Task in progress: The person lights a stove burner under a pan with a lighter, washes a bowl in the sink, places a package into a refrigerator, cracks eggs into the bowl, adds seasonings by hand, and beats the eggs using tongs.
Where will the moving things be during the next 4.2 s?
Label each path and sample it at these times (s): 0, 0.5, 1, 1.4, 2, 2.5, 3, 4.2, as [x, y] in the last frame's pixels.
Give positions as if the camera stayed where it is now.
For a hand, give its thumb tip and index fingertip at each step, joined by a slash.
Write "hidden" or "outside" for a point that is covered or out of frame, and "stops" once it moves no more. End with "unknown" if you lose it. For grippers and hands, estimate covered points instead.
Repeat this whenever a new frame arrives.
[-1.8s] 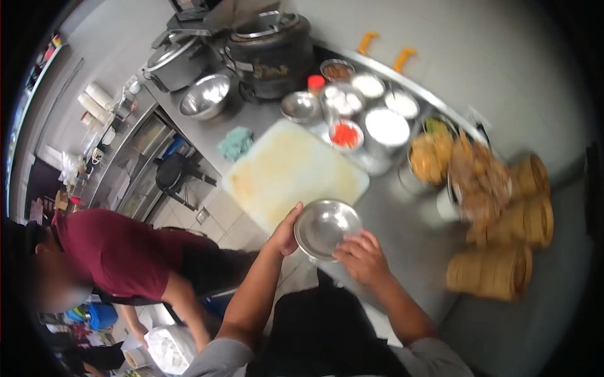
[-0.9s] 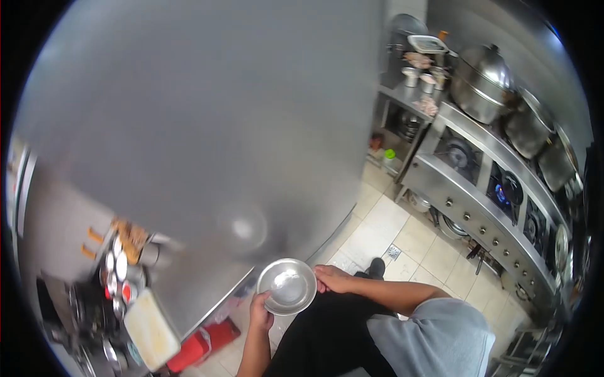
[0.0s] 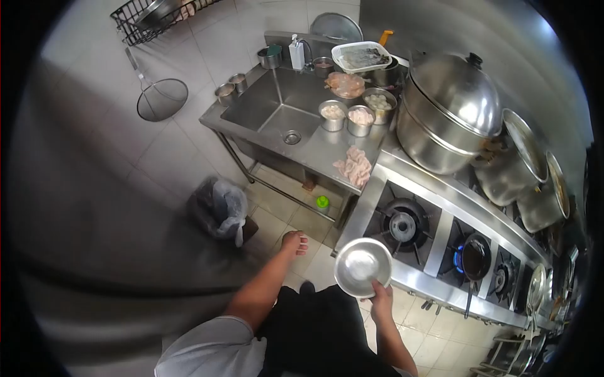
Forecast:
small steel bowl: [363, 268] [372, 207] [314, 140] [297, 88] [294, 91] [296, 93] [273, 104] hidden
left hand: [303, 229]/[304, 231] [264, 142]/[266, 143] [293, 73]/[294, 73] [295, 68]/[300, 73] [287, 85]/[289, 88] [289, 90]/[289, 88] [267, 103]/[271, 98] [379, 181]/[387, 177]
right hand: [376, 278]/[370, 275] [384, 215]/[379, 216] [325, 139]/[324, 143] [303, 88]/[305, 97] [286, 93]/[289, 94] [295, 89]/[297, 88] [299, 73]/[300, 75] [412, 261]/[401, 267]

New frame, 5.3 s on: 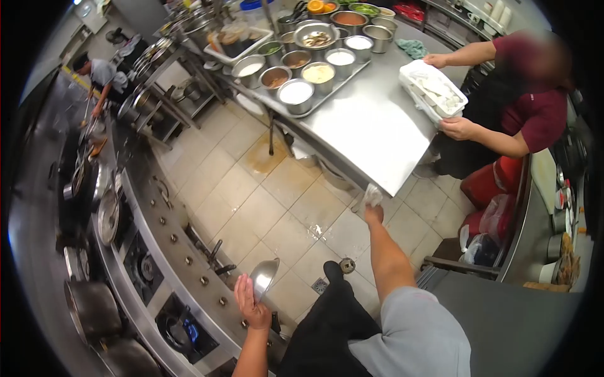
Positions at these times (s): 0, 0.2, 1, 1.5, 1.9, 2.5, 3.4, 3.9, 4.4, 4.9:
small steel bowl: [263, 278] [287, 237] [341, 220] [346, 223] [324, 116] [346, 100] [370, 204] stops
wrapped tray of dumplings: [432, 90] [432, 90] [432, 90] [432, 90] [432, 90] [402, 158] [368, 358] outside outside outside
white wiping cloth: [372, 196] [373, 209] [369, 210] [376, 194] [354, 213] [354, 213] [354, 213] [354, 213] hidden hidden
grey refrigerator door: hidden hidden hidden hidden hidden hidden hidden hidden [518, 347] [524, 220]
left hand: [253, 291]/[250, 275] [275, 248]/[273, 229] [336, 203]/[340, 200] [336, 201]/[334, 204] [306, 117]/[310, 123] [335, 114]/[338, 123] [438, 345]/[438, 345] outside outside [371, 372]/[383, 368]
right hand: [367, 200]/[376, 200] [370, 220]/[372, 221] [345, 211]/[351, 209] [381, 206]/[371, 202] [422, 166]/[421, 173] [420, 175]/[423, 178] [341, 370]/[357, 361] outside outside outside

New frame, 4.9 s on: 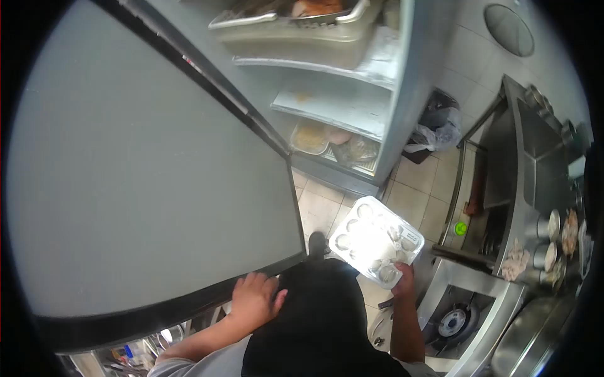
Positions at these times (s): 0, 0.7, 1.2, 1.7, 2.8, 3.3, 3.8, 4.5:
wrapped tray of dumplings: [376, 242] [294, 186] [292, 189] [291, 196] [296, 150] [325, 186] [308, 161] hidden
grey refrigerator door: [151, 179] [209, 202] stops
left hand: [283, 291]/[276, 280] [275, 196]/[285, 192] [275, 200]/[281, 197] [272, 203]/[280, 201] [282, 156]/[292, 155] [306, 143]/[307, 146] [305, 126]/[303, 129] [300, 141]/[299, 144]
right hand: [397, 263]/[397, 245] [326, 185]/[324, 181] [318, 117]/[317, 117] [329, 99]/[331, 92] [326, 148]/[327, 149] [344, 197]/[341, 194] [319, 174]/[319, 170] [324, 160]/[323, 163]

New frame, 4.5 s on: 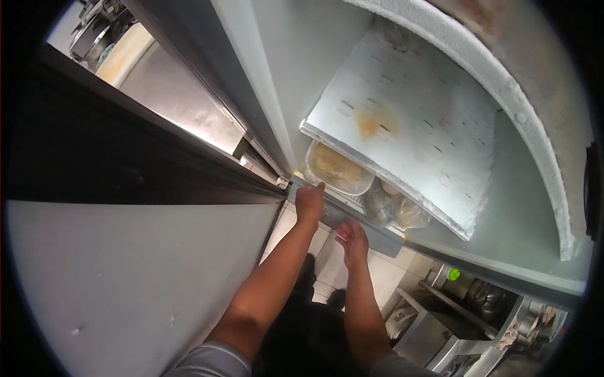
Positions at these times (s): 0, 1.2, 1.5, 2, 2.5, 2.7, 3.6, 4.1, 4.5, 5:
small steel bowl: hidden outside outside outside outside outside [85, 356] [68, 214] [79, 58] [111, 62]
grey refrigerator door: [132, 278] hidden [293, 355] [212, 336] hidden hidden hidden hidden hidden hidden
wrapped container of yellow food: [338, 168] outside hidden hidden hidden hidden hidden hidden hidden hidden
left hand: [321, 183]/[315, 183] outside outside outside outside outside [102, 374]/outside [58, 242]/[52, 241] [48, 182]/[43, 175] [75, 81]/[70, 67]
right hand: [354, 219]/[346, 218] [321, 368]/[325, 361] outside/[292, 363] [276, 373]/[295, 362] [237, 332]/[250, 323] [174, 376]/[180, 369] [149, 374]/[151, 360] [70, 192]/[68, 182] [80, 47]/[77, 38] [111, 39]/[113, 37]

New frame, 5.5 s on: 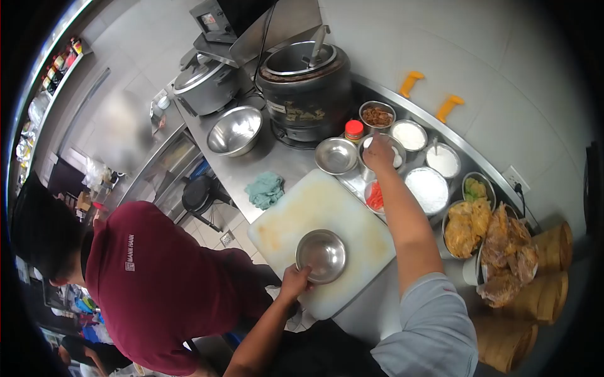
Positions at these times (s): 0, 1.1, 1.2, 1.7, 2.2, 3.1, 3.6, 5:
white egg: hidden hidden hidden [326, 204] [311, 243] [309, 252] [304, 258] [305, 268]
white egg: hidden hidden hidden [335, 180] [339, 228] [326, 242] [341, 249] [336, 259]
left hand: [309, 263]/[309, 266] [294, 254]/[289, 247] [298, 256]/[293, 250] [298, 230]/[306, 223] [299, 237]/[313, 235] [298, 244]/[311, 243] [295, 248]/[304, 247] [298, 245]/[312, 250]
right hand: [367, 146]/[377, 132] [366, 147]/[375, 135] [364, 148]/[372, 135] [328, 182]/[339, 165] [336, 231]/[335, 221] [324, 243]/[329, 228] [346, 235]/[338, 232] [324, 245]/[322, 240]

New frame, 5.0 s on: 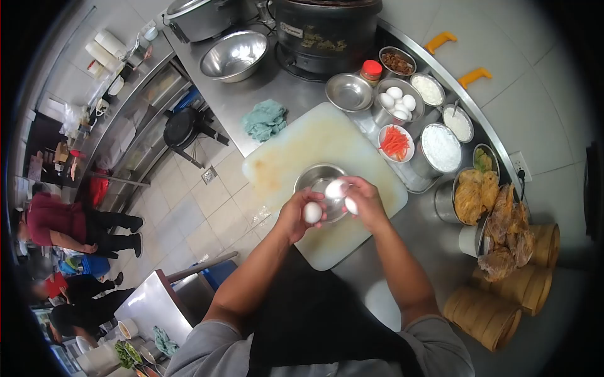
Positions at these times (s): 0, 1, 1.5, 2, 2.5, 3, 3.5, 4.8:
white egg: [312, 212] [319, 194] [322, 196] [320, 193] [322, 189] [321, 188] [321, 187] [276, 262]
white egg: [352, 205] [362, 194] [339, 198] [343, 197] [340, 190] [337, 192] [342, 198] [293, 276]
white egg: [336, 189] [359, 183] stops
left hand: [307, 184]/[321, 192] [317, 192]/[320, 181] [316, 191]/[327, 184] [323, 197]/[319, 184] [325, 192]/[319, 184] [322, 193]/[317, 181] [315, 194]/[319, 175] [276, 270]/[271, 253]
right hand: [342, 187]/[337, 181] [367, 194]/[366, 180] [336, 205]/[353, 183] [330, 195]/[331, 177] [328, 192]/[325, 179] [327, 192]/[326, 177] [339, 193]/[330, 177] [285, 269]/[286, 249]

